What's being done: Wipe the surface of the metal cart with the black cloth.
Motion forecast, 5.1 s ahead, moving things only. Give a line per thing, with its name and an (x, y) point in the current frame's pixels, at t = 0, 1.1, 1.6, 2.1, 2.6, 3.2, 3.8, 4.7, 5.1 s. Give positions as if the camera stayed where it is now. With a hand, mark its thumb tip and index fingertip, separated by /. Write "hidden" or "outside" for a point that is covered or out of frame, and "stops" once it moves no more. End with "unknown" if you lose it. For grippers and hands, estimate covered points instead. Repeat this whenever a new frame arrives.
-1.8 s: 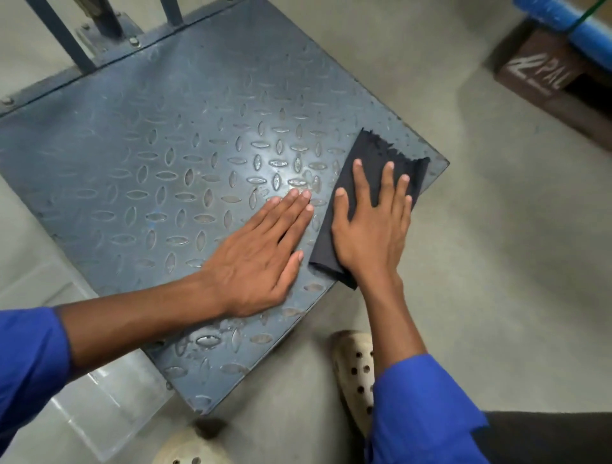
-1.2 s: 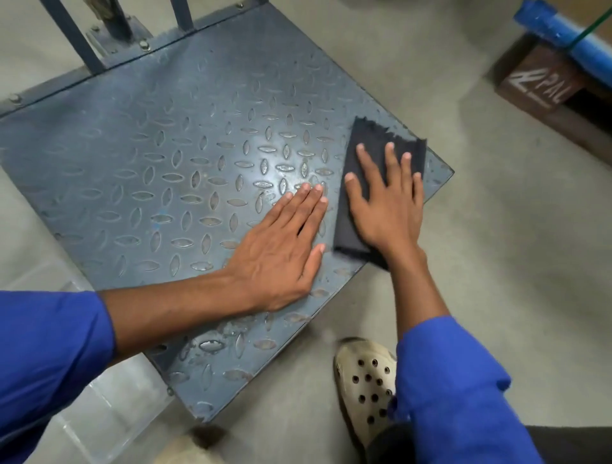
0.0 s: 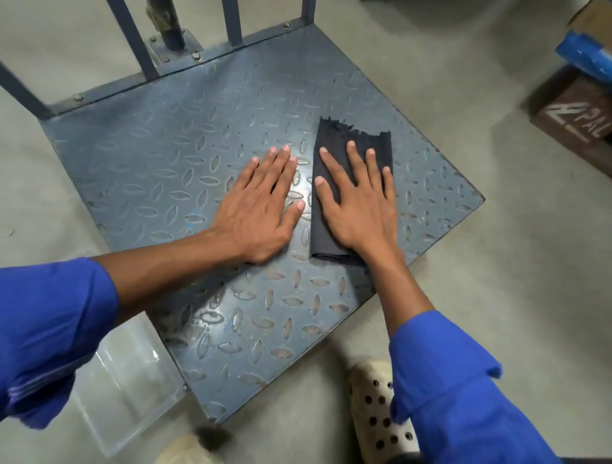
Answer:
black cloth: (352, 191) (363, 135) (325, 137) (332, 112) (336, 92) (308, 80) (299, 62) (305, 73) (328, 138)
left hand: (301, 196)/(290, 149) (286, 152)/(272, 110) (276, 137)/(268, 98) (271, 114)/(262, 75) (269, 102)/(254, 66) (268, 99)/(246, 63) (256, 89)/(225, 57) (256, 85)/(228, 53) (269, 102)/(251, 72)
right hand: (322, 177)/(329, 146) (331, 118)/(343, 95) (298, 125)/(300, 97) (304, 96)/(308, 71) (307, 76)/(313, 53) (284, 62)/(279, 43) (278, 44)/(271, 26) (276, 61)/(278, 38) (303, 118)/(315, 94)

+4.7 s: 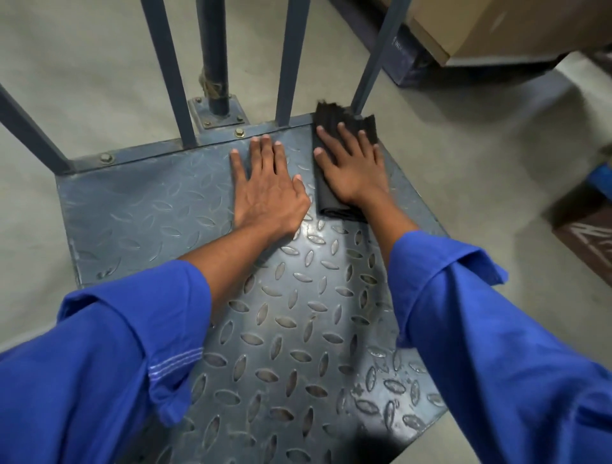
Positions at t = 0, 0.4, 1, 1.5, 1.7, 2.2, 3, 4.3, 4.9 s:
black cloth: (346, 163) (361, 239) (363, 165) (359, 163) (373, 186) (358, 160) (360, 198) (345, 165) (320, 152)
left hand: (296, 171)/(273, 135) (307, 194)/(293, 157) (329, 166)/(325, 134) (333, 153)/(335, 127) (335, 152)/(335, 128) (334, 154)/(336, 127) (330, 181)/(319, 150) (306, 179)/(295, 146) (289, 186)/(271, 150)
right hand: (320, 148)/(324, 125) (340, 217)/(355, 191) (350, 142)/(366, 125) (369, 126)/(371, 134) (381, 150)/(386, 155) (364, 124)/(368, 121) (346, 176)/(348, 150) (315, 161)/(312, 133) (308, 142)/(307, 116)

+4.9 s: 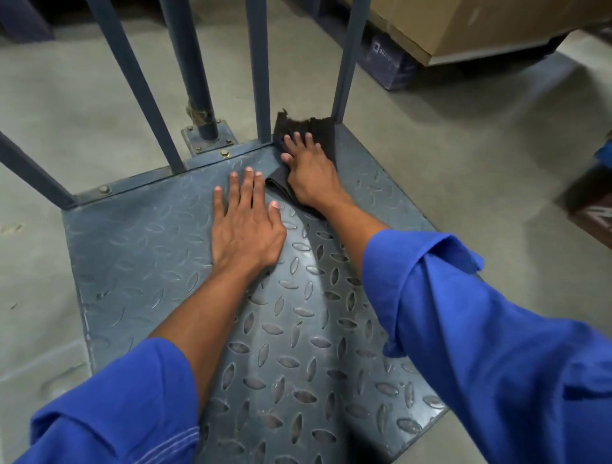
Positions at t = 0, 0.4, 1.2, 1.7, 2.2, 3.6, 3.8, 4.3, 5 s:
black cloth: (304, 163) (313, 179) (347, 183) (356, 193) (372, 213) (469, 316) (474, 305) (488, 328) (279, 192)
left hand: (272, 197)/(253, 166) (274, 200)/(255, 169) (297, 226)/(282, 190) (320, 232)/(308, 195) (314, 230)/(307, 194) (325, 248)/(310, 212) (326, 253)/(310, 215) (327, 255)/(311, 216) (236, 210)/(224, 179)
right hand: (290, 154)/(288, 130) (302, 165)/(300, 140) (343, 157)/(355, 137) (349, 171)/(361, 151) (361, 201)/(372, 176) (460, 305)/(472, 278) (483, 295)/(496, 264) (499, 311)/(513, 287) (264, 187)/(259, 164)

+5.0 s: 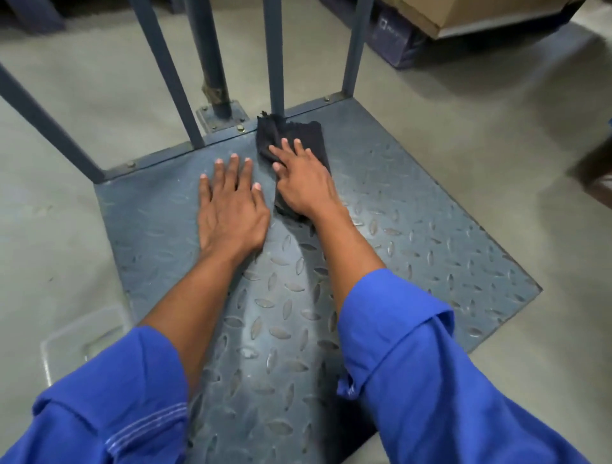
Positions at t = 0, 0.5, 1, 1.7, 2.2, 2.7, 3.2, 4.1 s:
black cloth: (295, 165) (308, 146) (308, 148) (329, 184) (406, 213) (419, 253) (386, 253) (431, 285)
left hand: (255, 181)/(242, 153) (261, 173)/(243, 145) (264, 177)/(251, 149) (273, 189)/(256, 161) (287, 199)/(268, 169) (297, 215)/(281, 181) (305, 217)/(289, 184) (307, 215)/(289, 182)
right hand: (280, 159)/(275, 139) (292, 145)/(298, 125) (286, 138)/(290, 119) (304, 173)/(317, 147) (393, 201)/(417, 177) (397, 239)/(423, 217) (364, 241)/(388, 214) (409, 266)/(445, 239)

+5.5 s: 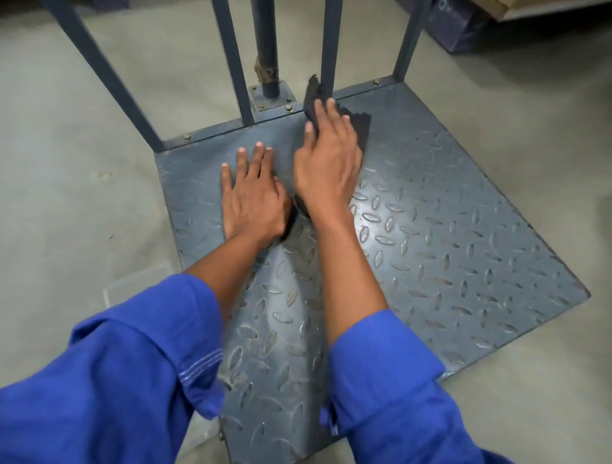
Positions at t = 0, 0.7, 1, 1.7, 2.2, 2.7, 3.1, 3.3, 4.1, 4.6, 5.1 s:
black cloth: (333, 144) (312, 142) (320, 131) (419, 210) (451, 260) (471, 306) (483, 358) (390, 263) (307, 161) (299, 161) (308, 197)
left hand: (274, 174)/(264, 143) (280, 179)/(265, 146) (279, 180)/(264, 146) (281, 188)/(265, 155) (302, 222)/(286, 185) (311, 241)/(298, 201) (317, 259)/(305, 216) (296, 245)/(291, 206) (235, 182)/(224, 152) (238, 184)/(226, 154) (248, 208)/(231, 175)
right hand: (311, 125)/(322, 101) (286, 124)/(289, 104) (302, 126)/(308, 109) (400, 188)/(430, 173) (429, 238)/(464, 227) (442, 284)/(483, 274) (491, 340)/(531, 333) (392, 238)/(420, 214) (295, 144)/(314, 122) (273, 149)/(289, 124) (285, 183)/(301, 158)

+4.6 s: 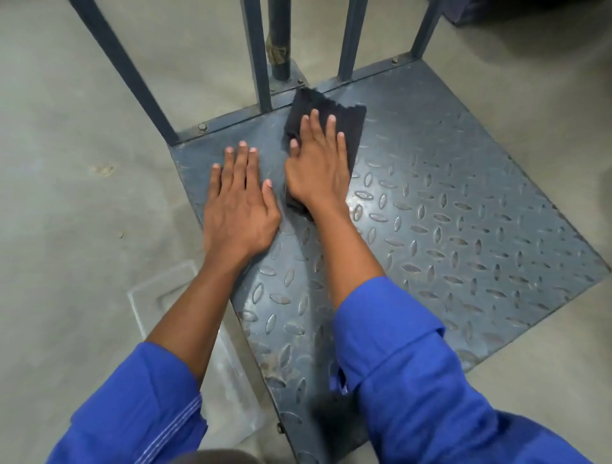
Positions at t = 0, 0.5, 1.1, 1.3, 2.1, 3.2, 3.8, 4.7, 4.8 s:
black cloth: (323, 148) (336, 187) (388, 252) (471, 325) (501, 297) (390, 173) (430, 225) (318, 146) (313, 149)
left hand: (265, 177)/(247, 144) (279, 202)/(257, 167) (302, 223)/(281, 186) (312, 240)/(287, 199) (312, 260)/(286, 216) (283, 222)/(248, 179) (279, 202)/(241, 161) (275, 206)/(237, 169) (275, 205)/(237, 168)
right hand: (297, 138)/(311, 110) (314, 174)/(327, 146) (361, 243)/(387, 214) (450, 304)/(478, 285) (488, 285)/(511, 264) (413, 157)/(394, 153) (424, 220)/(435, 200) (294, 138)/(302, 118) (291, 147)/(298, 126)

